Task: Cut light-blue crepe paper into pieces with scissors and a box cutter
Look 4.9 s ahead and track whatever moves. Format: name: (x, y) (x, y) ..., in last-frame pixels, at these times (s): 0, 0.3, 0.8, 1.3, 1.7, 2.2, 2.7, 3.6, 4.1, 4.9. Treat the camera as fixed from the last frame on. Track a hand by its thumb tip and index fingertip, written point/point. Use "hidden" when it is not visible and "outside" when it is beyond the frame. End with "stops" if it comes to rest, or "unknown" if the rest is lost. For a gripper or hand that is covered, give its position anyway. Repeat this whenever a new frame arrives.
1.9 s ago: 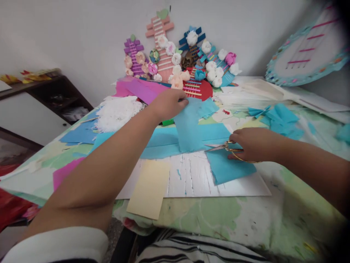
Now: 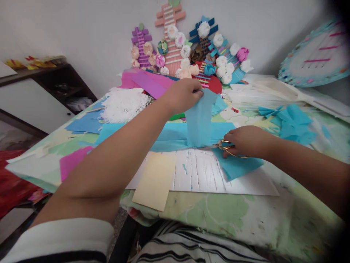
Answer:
gold-handled scissors: (220, 145) (222, 145) (219, 146) (221, 145) (213, 145) (208, 148) (203, 145) (210, 143) (212, 107) (204, 84)
small light-blue crepe paper piece: (200, 119) (199, 117) (198, 116) (198, 113) (199, 112) (196, 114) (194, 108) (192, 100) (170, 108) (171, 117)
left hand: (199, 94)/(195, 100) (198, 93)/(195, 99) (198, 91)/(194, 97) (197, 88)/(196, 92) (198, 86)/(197, 92) (195, 85)/(194, 93) (191, 84)/(189, 91) (186, 78)/(183, 86) (164, 94)/(167, 98) (142, 93)/(144, 89)
right hand: (224, 153)/(230, 148) (225, 153)/(232, 147) (224, 152)/(231, 149) (224, 154)/(233, 146) (215, 156)/(224, 147) (206, 157)/(217, 149) (203, 157)/(214, 149) (211, 154)/(222, 149) (202, 103)/(198, 111) (193, 110)/(201, 103)

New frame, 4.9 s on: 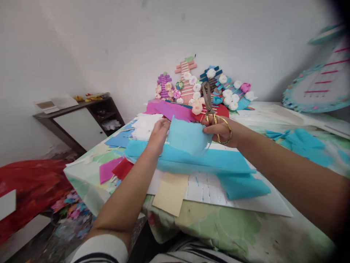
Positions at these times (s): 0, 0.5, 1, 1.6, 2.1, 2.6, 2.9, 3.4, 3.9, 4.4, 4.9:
gold-handled scissors: (211, 115) (232, 119) (271, 158) (258, 160) (246, 158) (261, 132) (252, 131) (257, 129) (266, 121) (259, 127) (266, 130)
small light-blue crepe paper piece: (188, 137) (231, 146) (225, 138) (225, 140) (217, 144) (224, 144) (223, 156) (239, 145) (228, 146) (232, 148) (245, 149)
left hand: (169, 120)/(170, 117) (244, 145)/(238, 145) (234, 125)/(232, 127) (226, 132)/(230, 122) (215, 118)/(223, 126) (226, 131)/(221, 132) (231, 139)/(228, 143) (237, 151)/(237, 140) (239, 139)/(236, 145) (240, 144)/(240, 147) (248, 152)/(248, 147)
right hand: (204, 132)/(210, 127) (227, 130)/(234, 129) (256, 165)/(268, 169) (241, 160)/(255, 165) (233, 162)/(245, 165) (236, 145)/(243, 139) (231, 143)/(238, 138) (238, 138)/(249, 137) (242, 141)/(250, 133) (241, 141)/(249, 137) (244, 142)/(256, 143)

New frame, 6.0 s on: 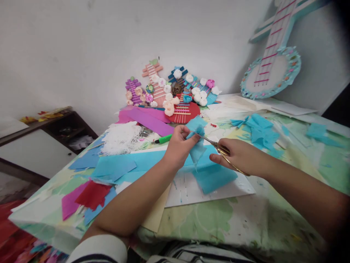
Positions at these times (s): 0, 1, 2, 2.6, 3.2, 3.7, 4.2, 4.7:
gold-handled scissors: (222, 150) (275, 150) (288, 142) (257, 131) (242, 121) (229, 115) (230, 145) (224, 147)
small light-blue crepe paper piece: (197, 145) (241, 146) (247, 150) (221, 155) (207, 160) (199, 157) (183, 150) (182, 156)
left hand: (201, 133)/(188, 132) (257, 131)/(257, 137) (262, 145)/(259, 145) (233, 143)/(227, 143) (209, 134)/(197, 135) (198, 131)/(198, 136) (182, 126)/(183, 130) (183, 133)/(184, 137)
right hand: (208, 157)/(224, 157) (260, 145)/(278, 164) (259, 150)/(267, 151) (231, 146)/(240, 142) (219, 141)/(226, 136) (209, 130)/(217, 128) (220, 155)/(233, 153) (214, 156)/(229, 155)

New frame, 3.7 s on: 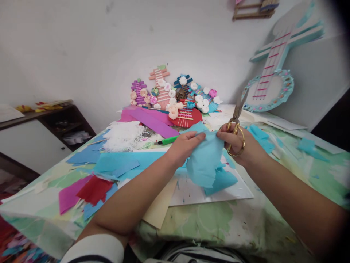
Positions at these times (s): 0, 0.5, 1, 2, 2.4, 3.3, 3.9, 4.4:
gold-handled scissors: (235, 123) (233, 150) (228, 151) (226, 154) (223, 155) (227, 157) (232, 131) (280, 132)
small light-blue crepe paper piece: (205, 159) (192, 151) (192, 156) (194, 160) (196, 162) (206, 167) (210, 150) (262, 144)
left hand: (208, 134)/(205, 139) (193, 128)/(192, 132) (195, 134)/(193, 138) (199, 143)/(194, 149) (202, 145)/(200, 151) (212, 151)/(205, 158) (211, 131)/(209, 136) (200, 148)/(197, 143)
right hand: (216, 134)/(223, 134) (224, 158)/(235, 158) (219, 159)/(232, 159) (219, 165)/(230, 162) (217, 169)/(229, 164) (221, 168)/(233, 166) (217, 144)/(221, 140) (267, 135)/(277, 143)

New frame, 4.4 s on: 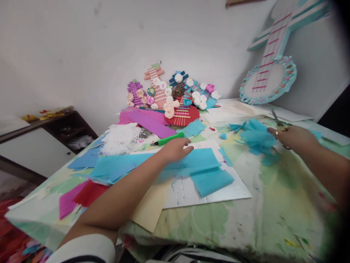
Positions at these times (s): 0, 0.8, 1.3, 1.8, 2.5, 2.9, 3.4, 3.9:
gold-handled scissors: (280, 126) (240, 138) (267, 157) (292, 174) (197, 169) (194, 182) (195, 173) (245, 156)
long light-blue crepe paper sheet: (176, 167) (176, 167) (176, 167) (176, 167) (168, 163) (170, 159) (175, 162) (169, 158)
left hand: (194, 147)/(192, 142) (183, 170)/(181, 167) (239, 134)/(242, 136) (210, 146)/(206, 143) (172, 156)/(171, 151) (178, 148)/(176, 141) (182, 157)/(182, 141) (218, 208)/(217, 178)
right hand: (266, 129)/(277, 138) (230, 138)/(239, 146) unknown

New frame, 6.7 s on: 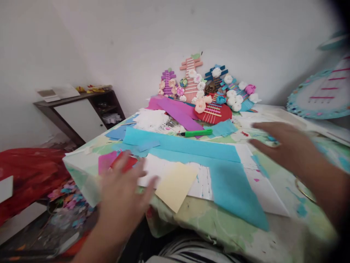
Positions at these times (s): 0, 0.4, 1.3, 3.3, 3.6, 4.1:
green box cutter: (197, 133) (193, 134) (308, 145) (256, 137) (246, 144) (244, 142)
left hand: (150, 179)/(150, 159) (193, 206)/(191, 180) (237, 231)/(232, 199) (269, 184)/(254, 185) (228, 197)/(223, 182) (226, 209)/(225, 186)

